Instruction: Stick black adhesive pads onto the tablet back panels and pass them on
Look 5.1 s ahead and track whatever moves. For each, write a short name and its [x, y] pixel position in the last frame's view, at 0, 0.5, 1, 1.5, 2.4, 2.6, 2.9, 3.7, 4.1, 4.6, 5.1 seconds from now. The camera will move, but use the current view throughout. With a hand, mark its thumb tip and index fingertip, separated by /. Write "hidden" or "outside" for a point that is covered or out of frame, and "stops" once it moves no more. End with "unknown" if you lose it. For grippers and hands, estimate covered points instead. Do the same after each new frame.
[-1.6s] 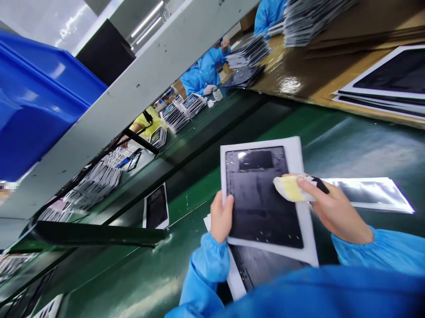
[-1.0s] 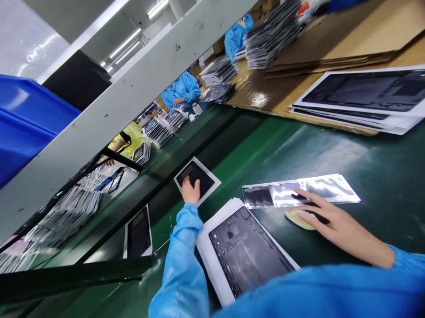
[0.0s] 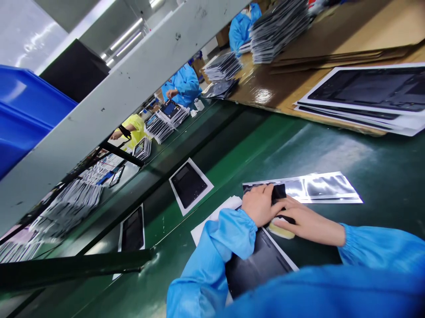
yellow and white wiping pad: [282, 230] [301, 228] [262, 233] [250, 237] [242, 218] [242, 218] [242, 219] stops
black adhesive pad: [274, 192] [247, 180] [238, 212] [233, 231] [221, 229] stops
left hand: [284, 202]/[274, 185] [247, 182]/[254, 195] [239, 221]/[250, 203] [234, 227]/[239, 224] [217, 228]/[220, 224] [217, 228]/[221, 224] [217, 229]/[221, 224] [218, 229]/[222, 224] stops
right hand: [274, 223]/[271, 222] [297, 222]/[289, 219] [260, 217]/[250, 213] [250, 241]/[240, 236] [242, 219]/[236, 208] [242, 219]/[237, 208] [241, 221]/[236, 210] [240, 222]/[235, 213] stops

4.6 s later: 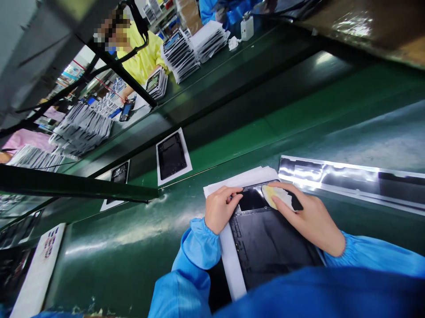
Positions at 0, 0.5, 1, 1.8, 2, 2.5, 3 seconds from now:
yellow and white wiping pad: [277, 197] [276, 197] [277, 197] [276, 194] [276, 198] [304, 189] [302, 200]
black adhesive pad: [252, 199] [251, 198] [252, 199] [262, 200] stops
left hand: [238, 195]/[242, 190] [240, 195]/[243, 190] [233, 207]/[242, 198] [235, 216]/[246, 209] [237, 215]/[246, 208] [261, 194]/[262, 188] [245, 179]/[248, 183]
right hand: [275, 200]/[270, 187] [275, 200]/[270, 187] [275, 200]/[270, 187] [274, 195]/[270, 184] [274, 201]/[268, 190] [316, 181]/[303, 182] [312, 189]/[293, 179]

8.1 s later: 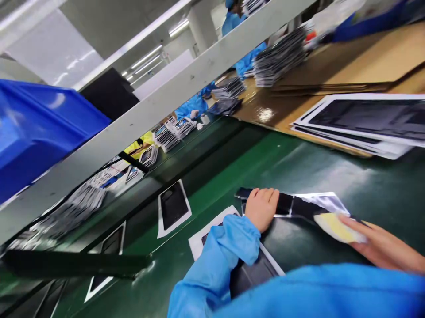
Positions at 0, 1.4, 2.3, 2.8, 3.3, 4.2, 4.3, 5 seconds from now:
yellow and white wiping pad: [339, 228] [346, 241] [366, 235] hidden hidden [234, 225] stops
clear liner strip with black pads: [296, 207] [304, 229] [287, 222] [282, 223] stops
black adhesive pad: hidden [286, 225] [245, 218] [224, 234] stops
left hand: [275, 200]/[278, 192] [280, 217]/[281, 217] [232, 213]/[233, 216] [214, 232]/[214, 236] stops
right hand: [339, 217]/[326, 215] [339, 226]/[322, 228] [348, 229]/[326, 224] unknown

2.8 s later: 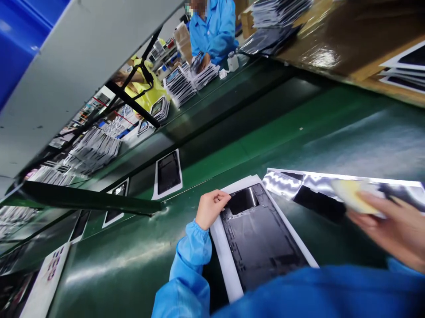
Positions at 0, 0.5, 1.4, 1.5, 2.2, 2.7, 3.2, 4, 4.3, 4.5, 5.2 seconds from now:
left hand: [230, 197]/[229, 200] [230, 196]/[229, 200] [230, 197]/[231, 200] [230, 197]/[231, 200] [231, 196]/[231, 200] [231, 197]/[231, 200] [231, 201]/[231, 199] [231, 201]/[232, 199] [232, 200]/[231, 198] [230, 203]/[229, 200] [228, 215]/[235, 206]

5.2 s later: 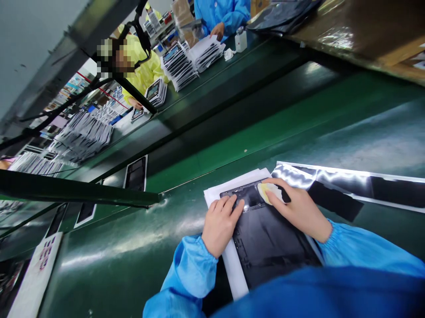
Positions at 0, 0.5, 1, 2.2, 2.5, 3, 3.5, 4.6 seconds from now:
black tablet back panel on white sheet: [268, 238] [268, 238] [268, 238] [268, 238] [268, 238] [314, 190] [266, 122] [236, 130]
yellow and white wiping pad: [270, 193] [271, 188] [273, 199] [299, 201] [301, 204] [368, 187] [402, 220] [336, 244]
black adhesive pad: [250, 197] [250, 197] [250, 197] [250, 197] [250, 197] [333, 139] hidden hidden
left hand: [233, 210]/[241, 201] [230, 211]/[241, 200] [235, 207]/[249, 200] [237, 181]/[239, 182] [240, 179]/[240, 181] [261, 180]/[247, 155] [245, 128]/[245, 131] [334, 218]/[339, 186]
right hand: [269, 193]/[264, 184] [263, 192]/[259, 183] [274, 198]/[268, 188] [304, 189]/[285, 184] [305, 192]/[288, 180] [386, 182]/[356, 169] outside/[402, 186] [340, 242]/[324, 227]

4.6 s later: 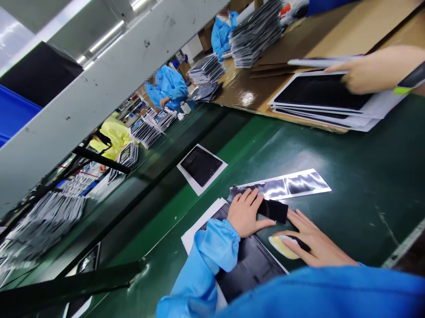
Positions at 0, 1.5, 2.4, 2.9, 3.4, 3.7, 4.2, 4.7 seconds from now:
yellow and white wiping pad: [286, 246] [251, 245] [228, 214] [227, 217] stops
black adhesive pad: [276, 211] [236, 235] [215, 227] stops
left hand: [275, 223]/[268, 195] [225, 240]/[225, 228] [205, 229]/[209, 225] stops
right hand: [285, 242]/[275, 233] [246, 243]/[247, 246] [226, 216]/[224, 208] [226, 218]/[222, 210] stops

